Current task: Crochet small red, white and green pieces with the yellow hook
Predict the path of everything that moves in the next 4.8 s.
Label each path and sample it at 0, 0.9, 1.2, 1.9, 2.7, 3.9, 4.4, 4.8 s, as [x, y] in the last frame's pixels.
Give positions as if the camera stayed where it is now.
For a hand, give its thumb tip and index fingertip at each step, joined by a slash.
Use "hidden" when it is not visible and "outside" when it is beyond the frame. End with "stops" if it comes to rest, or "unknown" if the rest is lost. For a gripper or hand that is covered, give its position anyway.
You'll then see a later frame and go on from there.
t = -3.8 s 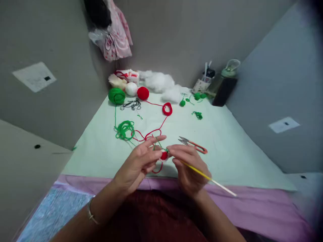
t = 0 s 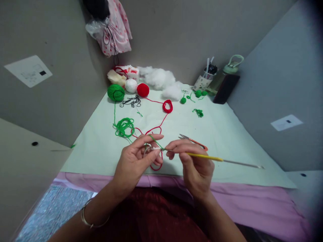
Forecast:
yellow crochet hook: [204, 157] [196, 146] [196, 146] [197, 147] [193, 185] [201, 178] [195, 160] [202, 155]
small red, white and green crochet piece: [157, 150] [173, 152] [173, 154] [171, 154] [163, 152] [163, 155] [165, 154] [156, 149]
left hand: [164, 150]/[164, 137] [172, 155]/[170, 137] [164, 149]/[167, 137] [164, 150]/[168, 136] [161, 149]/[167, 138] [166, 151]/[164, 133] [168, 153]/[166, 134] [163, 146]/[164, 136]
right hand: [179, 152]/[172, 152] [184, 147]/[179, 148] [186, 146]/[180, 149] [181, 148]/[176, 149] [169, 161]/[160, 154] [173, 162]/[169, 156] [172, 151]/[166, 150] [179, 149]/[174, 147]

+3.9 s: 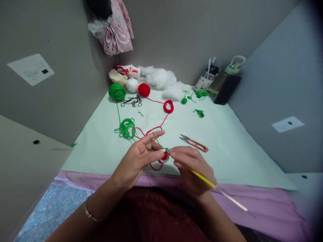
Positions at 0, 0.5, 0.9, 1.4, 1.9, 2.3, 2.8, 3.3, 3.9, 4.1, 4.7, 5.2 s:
yellow crochet hook: [203, 178] [197, 161] [204, 156] [196, 149] [192, 141] [195, 150] [197, 143] [211, 170] [207, 169] [205, 163] [211, 166] [212, 178]
small red, white and green crochet piece: [165, 155] [166, 154] [158, 149] [164, 154] [158, 159] [165, 157] [163, 157] [164, 156] [167, 155] [166, 158] [165, 160] [164, 160]
left hand: [167, 151]/[165, 133] [169, 153]/[168, 134] [164, 146]/[166, 136] [165, 151]/[165, 135] [164, 155]/[171, 137] [170, 155]/[170, 137] [166, 151]/[168, 138] [167, 153]/[167, 139] [166, 148]/[166, 135] [166, 149]/[167, 136] [165, 152]/[171, 149] [165, 153]/[171, 149]
right hand: [175, 162]/[170, 156] [173, 151]/[167, 150] [181, 149]/[175, 147] [179, 146]/[175, 146] [184, 140]/[179, 144] [176, 148]/[172, 147] [185, 143]/[178, 147] [181, 159]/[173, 157] [181, 157]/[175, 154] [183, 158]/[178, 157] [182, 163]/[174, 162] [180, 167]/[170, 166]

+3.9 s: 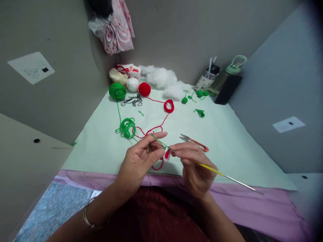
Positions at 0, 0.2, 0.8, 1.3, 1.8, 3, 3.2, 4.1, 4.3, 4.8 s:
yellow crochet hook: [208, 168] [206, 163] [212, 165] [213, 177] [196, 194] [208, 151] [200, 156] [196, 150] [198, 144] [196, 149]
left hand: [166, 147]/[166, 134] [166, 148]/[168, 135] [165, 151]/[171, 148] [165, 152]/[171, 148] [162, 151]/[168, 139] [164, 151]/[165, 137] [167, 152]/[167, 133] [170, 152]/[169, 135] [166, 152]/[169, 135] [171, 156]/[169, 137]
right hand: [181, 157]/[175, 154] [183, 157]/[178, 156] [183, 163]/[174, 161] [180, 166]/[170, 165] [172, 162]/[163, 159] [187, 149]/[180, 150] [177, 148]/[171, 148] [176, 149]/[172, 148] [185, 143]/[179, 144] [177, 147]/[173, 147]

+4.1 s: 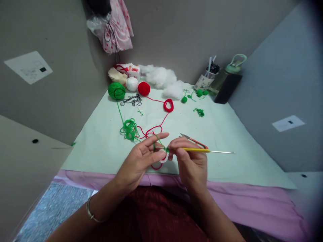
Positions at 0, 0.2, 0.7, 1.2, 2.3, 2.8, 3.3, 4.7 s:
yellow crochet hook: [196, 150] [197, 144] [195, 148] [199, 143] [199, 148] [204, 148] [205, 159] [183, 185]
small red, white and green crochet piece: [165, 155] [161, 155] [165, 156] [162, 156] [173, 154] [173, 161] [165, 166] [163, 149]
left hand: [169, 152]/[169, 134] [165, 152]/[168, 135] [170, 156]/[168, 137] [165, 152]/[166, 139] [170, 154]/[168, 136] [161, 146]/[174, 136] [164, 150]/[178, 142] [164, 148]/[161, 131]
right hand: [176, 148]/[171, 148] [184, 143]/[179, 144] [177, 147]/[172, 147] [185, 144]/[179, 148] [187, 146]/[182, 148] [189, 149]/[183, 153] [183, 160]/[173, 162] [165, 158]/[158, 151]

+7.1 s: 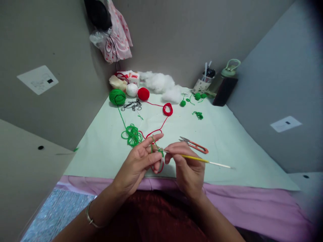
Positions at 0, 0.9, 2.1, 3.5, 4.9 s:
yellow crochet hook: [194, 158] [194, 151] [203, 159] [187, 174] [203, 157]
left hand: [168, 153]/[166, 135] [165, 153]/[162, 137] [163, 153]/[163, 141] [165, 149]/[167, 139] [162, 149]/[163, 137]
right hand: [172, 153]/[168, 152] [176, 150]/[171, 150] [180, 156]/[173, 155] [168, 158]/[164, 150] [181, 152]/[173, 149]

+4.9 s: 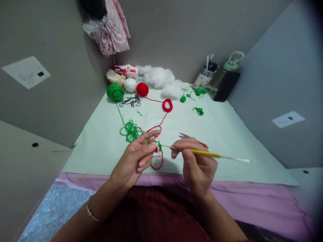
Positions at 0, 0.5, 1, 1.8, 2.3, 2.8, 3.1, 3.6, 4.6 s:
yellow crochet hook: [203, 153] [200, 157] [196, 141] [182, 183] [195, 156] [191, 146] [168, 140] [141, 145] [141, 187]
small red, white and green crochet piece: [157, 147] [159, 147] [162, 150] [161, 154] [162, 150] [162, 150] [148, 139] [139, 135] [137, 153]
orange thread snips: [188, 137] [188, 137] [188, 137] [188, 137] [188, 137] [188, 137] [188, 141] [187, 146] [147, 157]
left hand: [161, 145]/[162, 133] [163, 145]/[166, 137] [163, 147]/[165, 137] [169, 156]/[162, 134] [167, 149]/[164, 134] [167, 148]/[164, 142] [152, 131]/[147, 135] [143, 128]/[137, 134] [136, 146]/[132, 153]
right hand: [180, 148]/[172, 145] [177, 150]/[170, 146] [183, 142]/[175, 145] [168, 158]/[159, 155] [170, 150]/[163, 145] [173, 144]/[166, 144] [175, 137]/[172, 128] [186, 138]/[182, 148] [143, 161]/[134, 169]

